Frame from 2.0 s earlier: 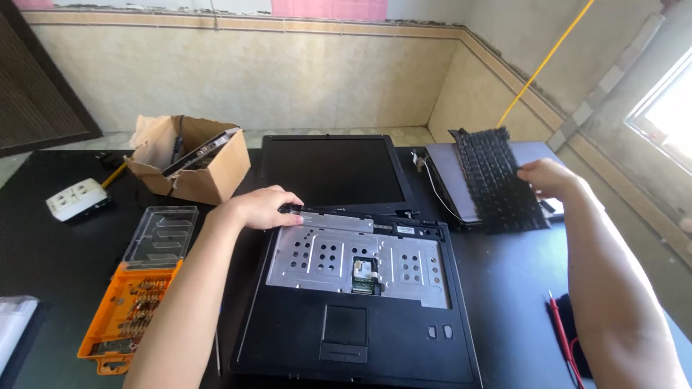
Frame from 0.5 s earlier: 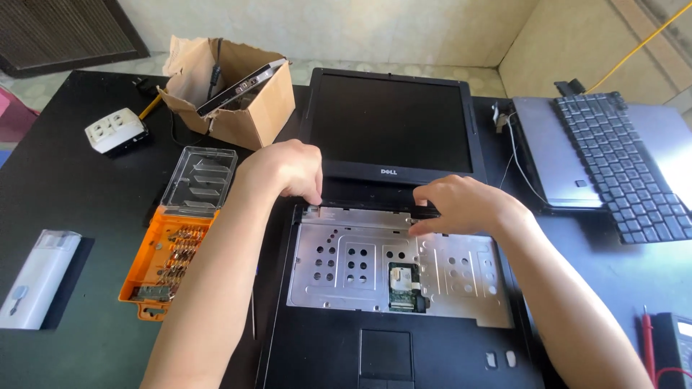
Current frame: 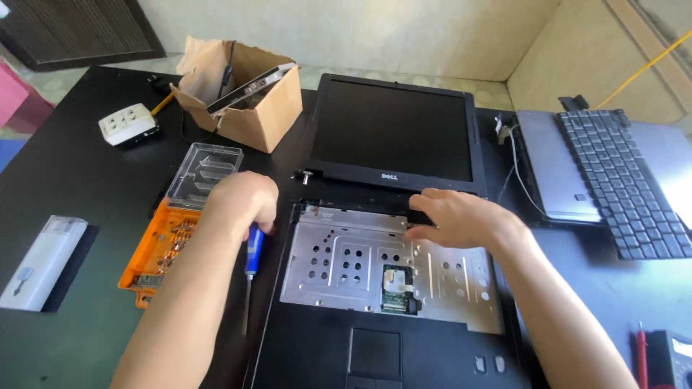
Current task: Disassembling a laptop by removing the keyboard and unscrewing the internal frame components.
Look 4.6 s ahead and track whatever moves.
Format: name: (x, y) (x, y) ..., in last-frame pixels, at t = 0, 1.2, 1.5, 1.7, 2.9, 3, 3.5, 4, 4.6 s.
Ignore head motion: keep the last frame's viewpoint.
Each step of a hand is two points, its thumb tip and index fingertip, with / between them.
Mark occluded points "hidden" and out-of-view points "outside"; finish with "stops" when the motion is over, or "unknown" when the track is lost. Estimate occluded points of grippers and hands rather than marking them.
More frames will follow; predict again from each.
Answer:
blue-handled screwdriver: (252, 265) (413, 174) (420, 178) (380, 138) (415, 174) (416, 182) (428, 221) stops
left hand: (268, 230)/(260, 226) (438, 177)/(437, 149) (429, 197)/(446, 139) (400, 161)/(410, 93) (423, 189)/(436, 135) (425, 200)/(439, 145) (433, 234)/(461, 192) (440, 238)/(461, 206) (446, 241)/(449, 205)
right hand: (405, 236)/(414, 213) (480, 170)/(468, 167) (434, 204)/(426, 199) (407, 238)/(402, 225) (476, 177)/(467, 196) (494, 159)/(475, 189) (513, 159)/(474, 187) (426, 224)/(430, 215) (402, 234)/(446, 223)

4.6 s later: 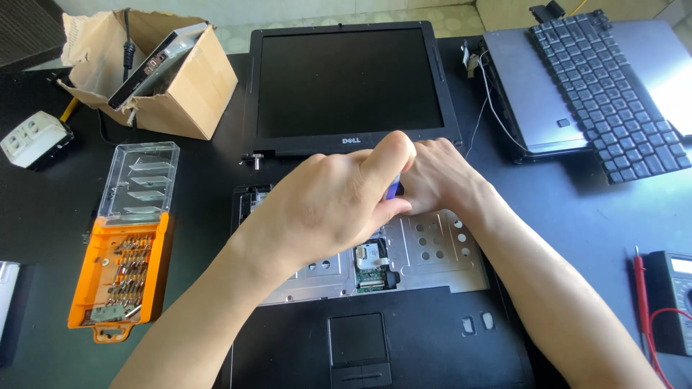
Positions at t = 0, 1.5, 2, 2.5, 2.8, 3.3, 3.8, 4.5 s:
blue-handled screwdriver: (391, 190) (380, 208) (387, 212) (397, 192) (397, 183) (388, 182) (388, 190) (389, 200)
left hand: (407, 210)/(399, 169) (386, 191)/(425, 171) (408, 193)/(433, 179) (409, 194)/(434, 165) (407, 195)/(437, 131) (402, 198)/(420, 147) (388, 202)/(444, 180) (417, 206)/(402, 188)
right hand: (368, 203)/(415, 181) (397, 203)/(375, 190) (407, 220)/(418, 208) (404, 217)/(389, 194) (395, 204)/(382, 188) (396, 209)/(379, 183) (392, 211)/(365, 154) (380, 237)/(379, 190)

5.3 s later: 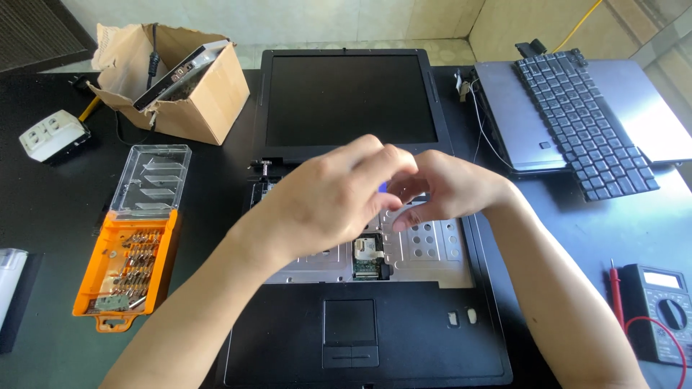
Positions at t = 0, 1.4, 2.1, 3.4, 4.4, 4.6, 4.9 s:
blue-handled screwdriver: (384, 188) (36, 125) (40, 137) (337, 252) (330, 252) (335, 256) (333, 249)
orange screwdriver bit case with clear lid: (135, 238) (150, 236) (199, 214) stops
left hand: (394, 205)/(402, 173) (58, 93)/(3, 62) (64, 116)/(0, 62) (337, 258)/(329, 253) (333, 239)/(347, 222) (384, 267)/(313, 255) (336, 281)/(370, 271)
right hand: (397, 232)/(384, 208) (182, 223)/(181, 218) (170, 167)/(197, 168) (346, 203)/(334, 173) (343, 285)/(307, 235) (344, 271)/(361, 262) (358, 268)/(354, 273)

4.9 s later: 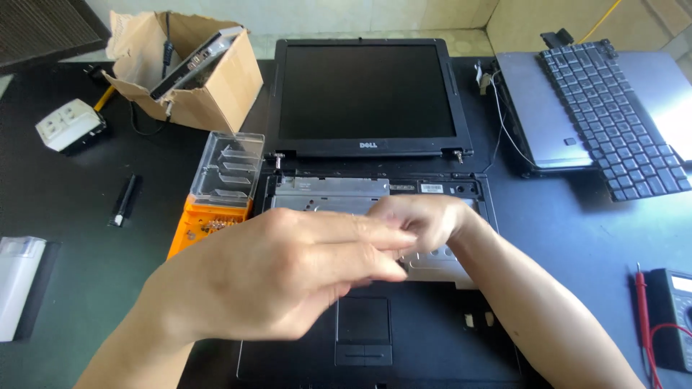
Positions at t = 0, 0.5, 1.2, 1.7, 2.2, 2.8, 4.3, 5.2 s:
blue-handled screwdriver: (357, 246) (356, 233) (349, 243) (344, 250) (338, 235) (359, 249) hidden (350, 235)
left hand: (360, 278)/(397, 270) (416, 279)/(347, 224) (354, 250)/(386, 240) (362, 264)/(390, 214) (396, 261)/(362, 210) (370, 264)/(407, 240) (380, 241)/(376, 211) (364, 243)/(379, 216)
right hand: (377, 265)/(373, 269) (373, 272)/(360, 264) (361, 238)/(366, 247) (364, 234)/(353, 216) (364, 258)/(349, 246) (371, 255)/(352, 241) (360, 281)/(309, 172) (370, 257)/(312, 173)

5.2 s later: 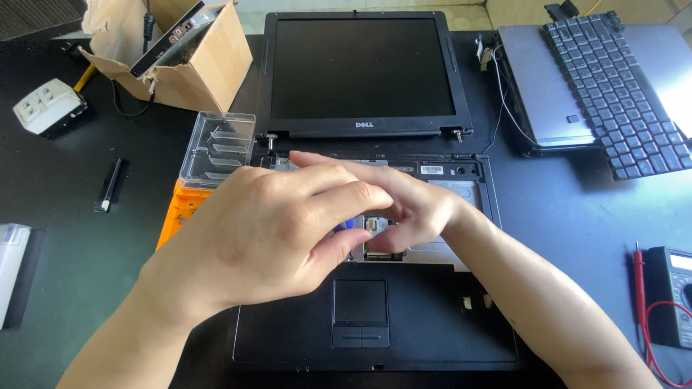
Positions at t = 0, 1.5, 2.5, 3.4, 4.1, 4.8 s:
blue-handled screwdriver: (346, 225) (290, 218) (297, 238) (282, 211) (273, 204) (260, 224)
left hand: (361, 233)/(377, 204) (307, 218)/(302, 212) (288, 244)/(275, 252) (303, 237)/(247, 227) (340, 220)/(225, 209) (304, 264)/(297, 192)
right hand: (367, 246)/(304, 157) (333, 217)/(325, 216) (333, 217)/(330, 217) (290, 270)/(281, 264) (290, 266)/(281, 261) (289, 257)/(286, 256)

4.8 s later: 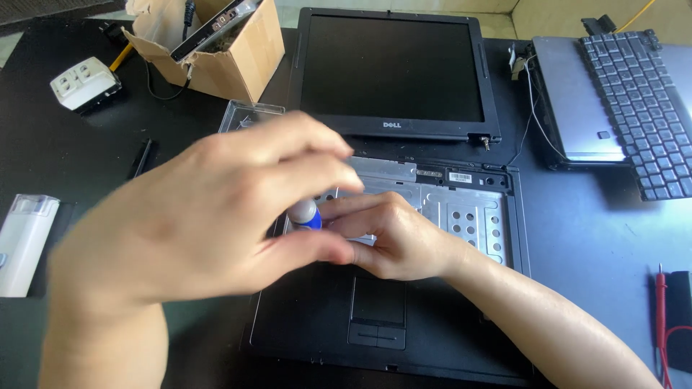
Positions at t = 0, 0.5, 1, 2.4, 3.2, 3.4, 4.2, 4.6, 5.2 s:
blue-handled screwdriver: (307, 217) (311, 212) (306, 217) (302, 212) (285, 212) (276, 213) (151, 141) (157, 146) (284, 219)
left hand: (347, 260)/(345, 188) (358, 215)/(263, 203) (313, 221)/(288, 205) (309, 242)/(272, 218) (305, 231)/(255, 214) (302, 226)/(238, 231) (210, 146)/(157, 143) (210, 145)/(147, 138) (272, 226)/(269, 229)
right hand: (327, 252)/(319, 251) (323, 270)/(313, 260) (321, 268)/(310, 261) (323, 266)/(309, 258) (339, 248)/(332, 241) (338, 247)/(330, 239) (320, 213)/(321, 208) (246, 162)/(251, 149) (348, 210)/(338, 202)

